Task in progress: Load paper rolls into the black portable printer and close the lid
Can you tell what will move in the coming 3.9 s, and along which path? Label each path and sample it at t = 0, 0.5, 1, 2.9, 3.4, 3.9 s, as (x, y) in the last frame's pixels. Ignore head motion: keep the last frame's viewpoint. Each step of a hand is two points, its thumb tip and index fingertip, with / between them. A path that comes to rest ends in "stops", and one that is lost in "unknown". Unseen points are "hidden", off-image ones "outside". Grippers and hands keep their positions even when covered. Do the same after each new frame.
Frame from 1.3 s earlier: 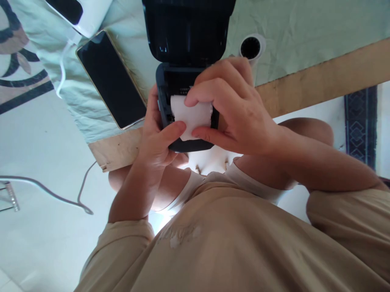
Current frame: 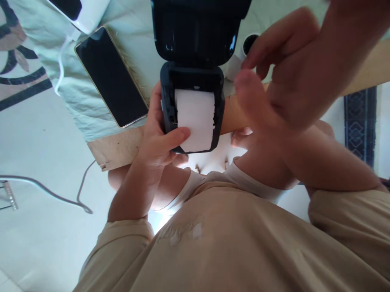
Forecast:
white paper roll with narrow core: (195, 107) (195, 112) (194, 127) (196, 137) (197, 135) (200, 137)
left hand: (192, 129)/(171, 79) (191, 136)/(171, 79) (194, 137)/(166, 77) (169, 109)/(177, 95) (161, 89)/(177, 88) (162, 97)/(178, 98)

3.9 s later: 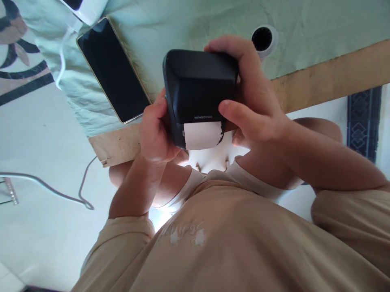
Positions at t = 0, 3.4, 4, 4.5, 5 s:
black portable printer: (199, 97) (204, 89) (205, 90) (203, 91) (200, 90)
white paper roll with narrow core: (202, 134) outside stops
white paper roll with wide black core: (263, 41) (263, 41) (268, 39) (269, 55) hidden
left hand: (166, 91)/(182, 92) (191, 100)/(180, 74) (191, 97)/(180, 74) (192, 98)/(181, 73) (186, 96)/(173, 74)

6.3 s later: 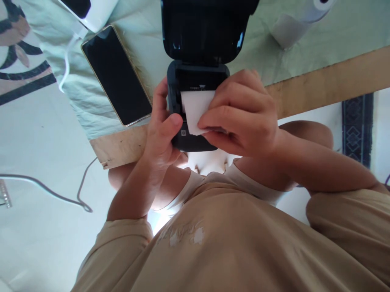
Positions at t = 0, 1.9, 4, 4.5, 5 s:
black portable printer: (196, 97) (201, 96) (192, 105) (196, 106) (207, 99)
white paper roll with wide black core: (198, 108) (203, 114) hidden (193, 143) (209, 108)
left hand: (175, 114)/(175, 85) (199, 132)/(176, 81) unknown
right hand: (200, 127)/(198, 125) (246, 74)/(213, 27) (219, 109)/(200, 54) (210, 150)/(192, 61) outside/(260, 14)

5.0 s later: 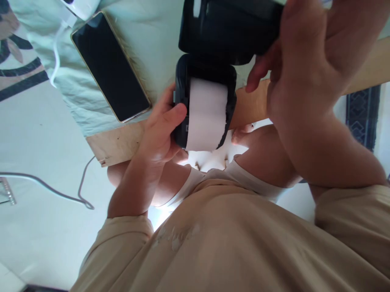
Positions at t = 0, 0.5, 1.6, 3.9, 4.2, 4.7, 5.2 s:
white paper roll with narrow core: hidden hidden hidden (311, 51) (218, 88) (205, 85) (198, 99)
white paper roll with wide black core: (208, 101) (206, 100) (303, 18) (263, 31) stops

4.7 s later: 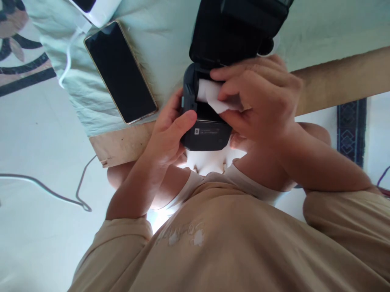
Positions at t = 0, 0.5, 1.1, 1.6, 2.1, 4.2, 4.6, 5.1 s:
black portable printer: (208, 99) (207, 96) (203, 94) (203, 95) (207, 92) (206, 108) (207, 105) (204, 107)
white paper roll with narrow core: (213, 92) (207, 106) (204, 104) (205, 106) (206, 111) hidden (206, 140) (204, 142)
left hand: (200, 101)/(198, 93) (196, 96)/(193, 98) (200, 112)/(187, 96) (202, 120)/(187, 91) (200, 125)/(190, 93) unknown
right hand: (223, 98)/(218, 99) (206, 133)/(208, 124) (206, 127)/(205, 109) (220, 116)/(217, 88) (253, 101)/(225, 47) (218, 128)/(208, 61) (217, 130)/(217, 61) (211, 131)/(208, 62)

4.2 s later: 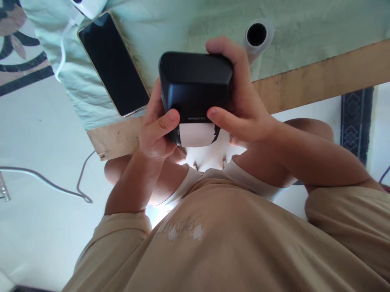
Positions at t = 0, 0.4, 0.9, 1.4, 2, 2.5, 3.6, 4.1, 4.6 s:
black portable printer: (196, 97) (197, 95) (195, 97) (195, 96) (195, 93) (198, 87) (199, 90) (197, 91) (194, 89)
white paper roll with narrow core: hidden (197, 131) (196, 133) (197, 133) (196, 130) (200, 95) hidden (311, 4) (309, 2)
right hand: (207, 118)/(198, 49) (207, 121)/(207, 49) (201, 121)/(198, 50) (205, 121)/(201, 45) (200, 125)/(197, 39) (257, 32)/(219, 20) unknown

